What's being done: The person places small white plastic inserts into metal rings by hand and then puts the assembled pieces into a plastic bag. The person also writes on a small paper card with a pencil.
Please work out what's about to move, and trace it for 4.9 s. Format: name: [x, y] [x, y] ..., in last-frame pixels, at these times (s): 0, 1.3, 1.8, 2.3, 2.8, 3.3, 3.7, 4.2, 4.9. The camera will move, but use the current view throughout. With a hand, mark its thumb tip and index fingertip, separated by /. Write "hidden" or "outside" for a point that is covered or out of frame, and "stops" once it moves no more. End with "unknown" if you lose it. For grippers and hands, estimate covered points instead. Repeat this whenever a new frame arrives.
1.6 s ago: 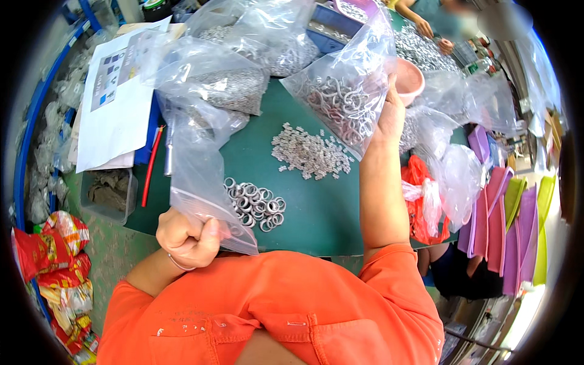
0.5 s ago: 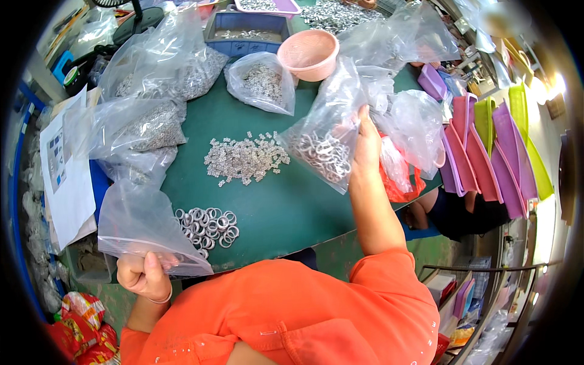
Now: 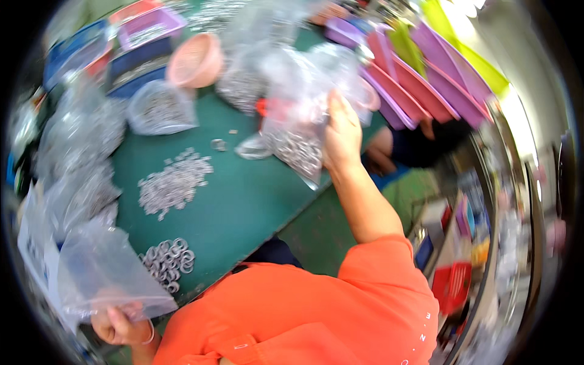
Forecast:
clear bag filled with metal parts: [297, 123] [487, 340] hidden hidden hidden hidden hidden hidden hidden
clear zip bag: [108, 272] [248, 200] [250, 243] [214, 278] [233, 275] [224, 314] [225, 277] stops
metal ring: hidden hidden hidden hidden hidden hidden [183, 232] [205, 213] [216, 287]
left hand: [107, 304]/[119, 314] [224, 199]/[224, 199] [235, 239]/[226, 235] [178, 262]/[167, 259] [208, 293]/[209, 287] [208, 330]/[207, 325] [213, 302]/[211, 300] [219, 301]/[214, 297] [220, 298]/[214, 293]
right hand: [336, 89]/[313, 89] [474, 337]/[471, 349] [406, 229]/[413, 225] [264, 283]/[270, 281] [266, 271]/[265, 255] [247, 306]/[241, 303] [183, 246]/[180, 229] [199, 224]/[190, 216] [210, 267]/[205, 260]

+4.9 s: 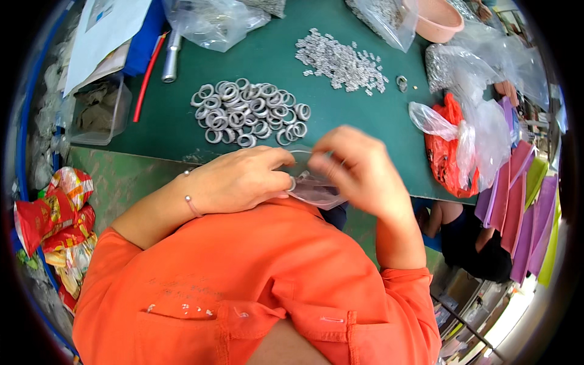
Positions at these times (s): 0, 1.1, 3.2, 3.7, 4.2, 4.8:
clear zip bag: [315, 185] [307, 183] [293, 177] stops
small metal cap: [401, 83] [422, 85] hidden hidden hidden hidden
large clear plastic bag: [511, 66] [511, 66] [521, 72] stops
left hand: [283, 197]/[282, 186] [275, 191]/[274, 183] [261, 189]/[256, 181] [261, 189]/[256, 181] [261, 188]/[256, 180] [266, 188]/[262, 179]
right hand: [319, 163]/[323, 151] [421, 80]/[420, 75] [542, 80]/[539, 72] [529, 74]/[527, 68] [540, 83]/[536, 79] unknown

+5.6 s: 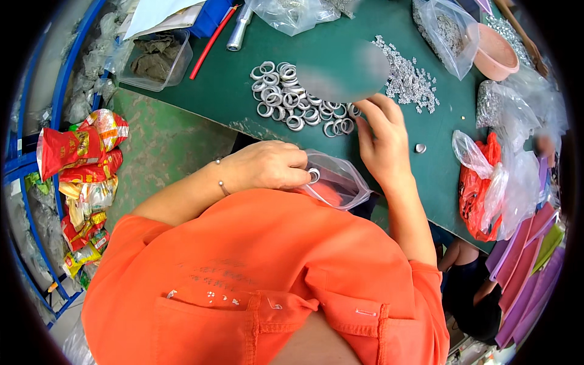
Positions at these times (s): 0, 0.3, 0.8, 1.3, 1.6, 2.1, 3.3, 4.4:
clear zip bag: [336, 181] [327, 174] [327, 153] [358, 45] [354, 50] [337, 127] [334, 177] [335, 171]
metal ring: [312, 175] [306, 168] [324, 144] [349, 111] [341, 112] hidden hidden hidden
left hand: [295, 186]/[305, 181] [290, 175]/[295, 171] [287, 150]/[290, 142] outside outside [270, 162]/[282, 157] [296, 184]/[298, 178] [302, 174]/[305, 169]
right hand: [365, 120]/[361, 107] [369, 116]/[369, 108] [389, 113]/[383, 101] [453, 109]/[367, 72] [454, 136]/[364, 75] [388, 161]/[384, 149] [347, 137]/[347, 120] [337, 127]/[340, 120]

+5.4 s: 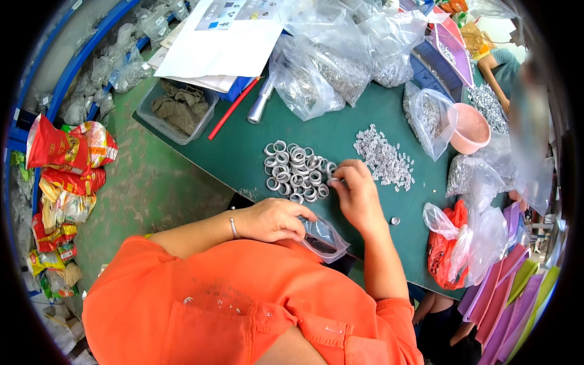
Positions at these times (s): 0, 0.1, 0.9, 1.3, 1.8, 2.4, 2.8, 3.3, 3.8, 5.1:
metal ring: [334, 181] [343, 180] [321, 213] hidden hidden hidden hidden hidden hidden hidden
metal ring: hidden hidden hidden [330, 176] [330, 190] [311, 228] [314, 231] [314, 231] [314, 231] hidden
right hand: [336, 182]/[339, 177] [343, 185]/[347, 180] [327, 215]/[328, 205] [330, 185]/[336, 179] [330, 198]/[333, 185] [319, 221]/[319, 214] [328, 206]/[333, 199] [325, 207]/[328, 197] [305, 183]/[308, 175] [327, 184]/[330, 178]

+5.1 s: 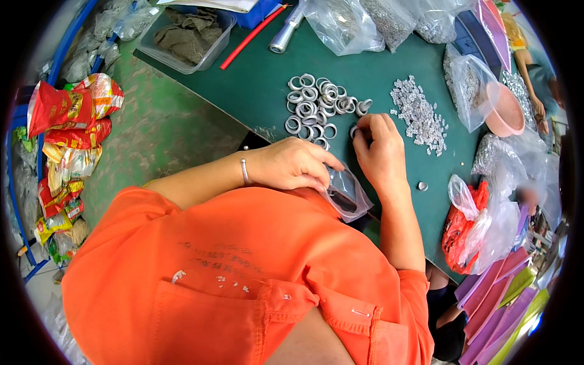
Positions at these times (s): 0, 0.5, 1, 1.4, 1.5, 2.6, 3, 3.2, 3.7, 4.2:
metal ring: [355, 132] [352, 156] hidden hidden hidden hidden hidden hidden hidden hidden
metal ring: hidden hidden hidden hidden hidden [368, 132] [358, 110] [353, 144] hidden hidden
metal ring: hidden hidden hidden hidden hidden hidden hidden [351, 103] [348, 115] [340, 181]
right hand: [356, 132]/[360, 125] [356, 155]/[351, 145] [337, 154]/[340, 142] [332, 129]/[336, 125] [330, 131]/[335, 126] [362, 140]/[365, 134] [358, 118]/[360, 104] [354, 147]/[352, 138] [352, 126]/[352, 118] [336, 102]/[331, 90]

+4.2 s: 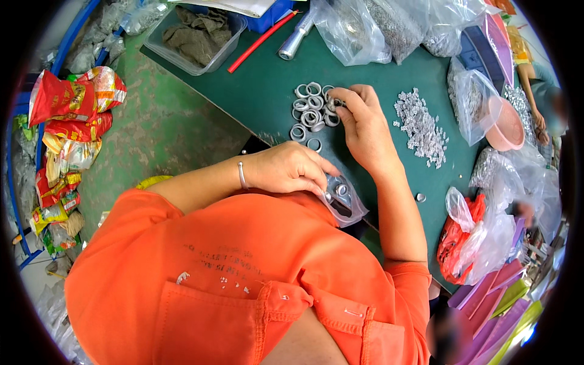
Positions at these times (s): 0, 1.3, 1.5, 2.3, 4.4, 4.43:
clear zip bag: [344, 199] [344, 199] [343, 198] [331, 210] [333, 200] [334, 202]
metal ring: [334, 105] [353, 152] [336, 186] hidden hidden hidden
left hand: [316, 191]/[320, 189] [316, 192]/[321, 190] [316, 190]/[320, 189] [307, 199]/[311, 197] [303, 192]/[308, 191] [303, 191]/[308, 191]
right hand: [342, 112]/[338, 99] [351, 168]/[357, 157] [339, 148]/[340, 133] [338, 192]/[333, 185] [335, 184]/[336, 172] [332, 185]/[334, 174]

